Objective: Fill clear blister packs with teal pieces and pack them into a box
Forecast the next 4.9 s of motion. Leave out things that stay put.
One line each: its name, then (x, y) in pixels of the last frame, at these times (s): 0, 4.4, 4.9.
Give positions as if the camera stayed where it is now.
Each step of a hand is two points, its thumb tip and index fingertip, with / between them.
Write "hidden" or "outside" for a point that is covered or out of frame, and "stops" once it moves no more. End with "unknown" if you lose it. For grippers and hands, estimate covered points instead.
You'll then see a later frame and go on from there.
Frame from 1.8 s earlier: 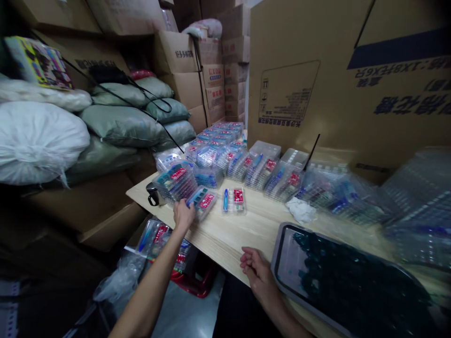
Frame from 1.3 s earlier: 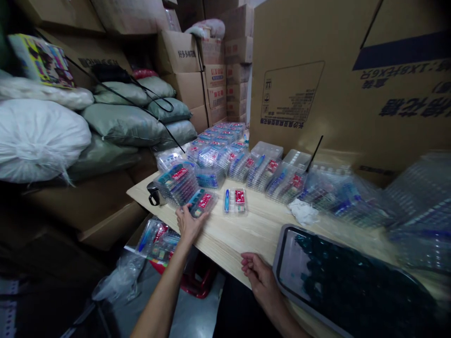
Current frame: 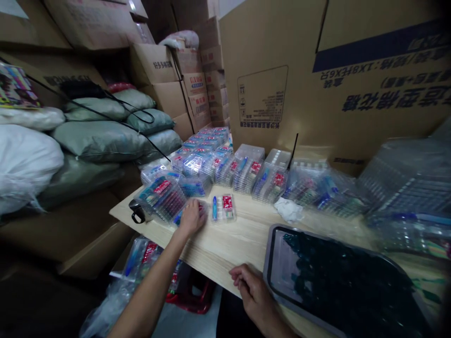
single clear blister tray: hidden (309, 257) (283, 252)
stack of clear blister trays: hidden (319, 259) (289, 254)
left hand: (203, 214)/(200, 205) (309, 263)/(300, 255) (287, 253)/(283, 247)

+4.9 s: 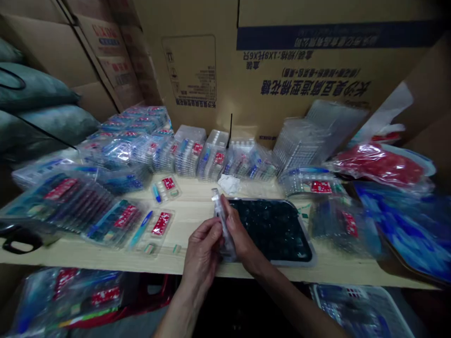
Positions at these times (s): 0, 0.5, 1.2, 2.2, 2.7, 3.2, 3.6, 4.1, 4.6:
single clear blister tray: (221, 225) (236, 218) (233, 224) (235, 217) (236, 216) (180, 222) (193, 231) (191, 229) (189, 229)
left hand: (222, 225)/(221, 221) (229, 221)/(222, 214) (229, 224)/(226, 219) (232, 219)/(228, 216) (201, 204)/(205, 197) (173, 234)/(169, 234) (208, 238)/(208, 232) (208, 246)/(212, 235) (178, 245)/(180, 246)

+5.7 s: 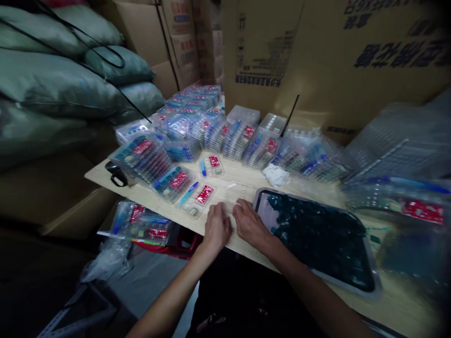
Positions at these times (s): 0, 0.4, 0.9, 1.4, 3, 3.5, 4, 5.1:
left hand: (225, 218)/(224, 204) (219, 216)/(222, 215) (188, 208)/(193, 208) (190, 220)/(199, 213) unknown

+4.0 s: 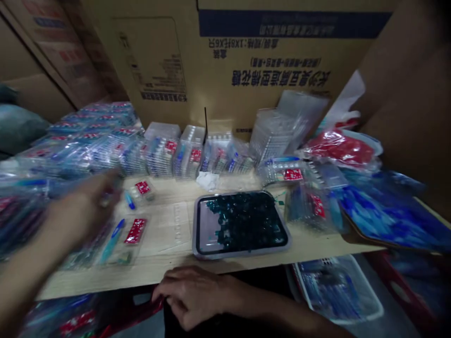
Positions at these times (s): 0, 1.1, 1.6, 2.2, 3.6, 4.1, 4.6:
small teal piece: hidden hidden (219, 208) (220, 207) (214, 224) (216, 228) (206, 226)
left hand: (126, 190)/(125, 176) (215, 208)/(214, 204) (223, 209)/(219, 205) (225, 211)/(220, 203) (213, 229)/(209, 209) (217, 238)/(218, 217) (203, 222)/(202, 218)
right hand: (168, 303)/(153, 298) (233, 212)/(226, 207) (225, 212)/(220, 213) (225, 210)/(221, 207) (222, 229)/(218, 225) (223, 226)/(219, 229) (211, 225)/(210, 226)

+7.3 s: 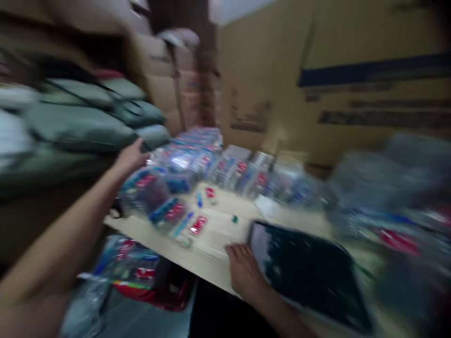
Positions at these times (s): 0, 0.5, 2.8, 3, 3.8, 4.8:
small teal piece: hidden hidden (283, 250) (272, 252) (237, 217) (236, 221)
left hand: (152, 155)/(141, 143) (282, 244)/(286, 242) (290, 263)/(282, 254) (277, 254)/(272, 253) (234, 220)/(239, 223) (276, 239)/(281, 231)
right hand: (237, 271)/(225, 256) (301, 250)/(294, 245) (286, 250)/(282, 254) (275, 257)/(273, 262) (239, 278)/(231, 256) (301, 262)/(290, 255)

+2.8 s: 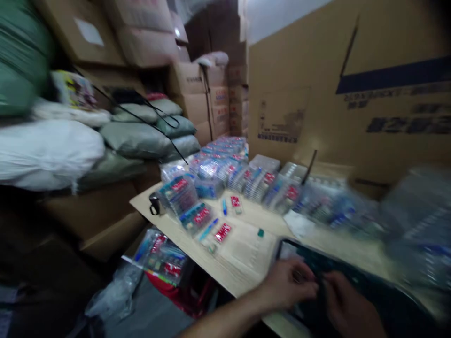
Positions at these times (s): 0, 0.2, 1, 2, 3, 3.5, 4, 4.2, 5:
small teal piece: (319, 279) (305, 279) (262, 232) stops
small teal piece: hidden hidden hidden hidden (318, 279) (315, 274) (311, 270) (299, 275) (261, 238)
left hand: (329, 298)/(317, 285) (311, 282)/(304, 280) (259, 234)/(265, 239) (309, 265)/(316, 256) (310, 281)/(315, 265) unknown
right hand: (324, 280)/(318, 285) (308, 286)/(306, 292) (264, 300)/(254, 273) (344, 300)/(328, 287) (321, 282)/(321, 282) unknown

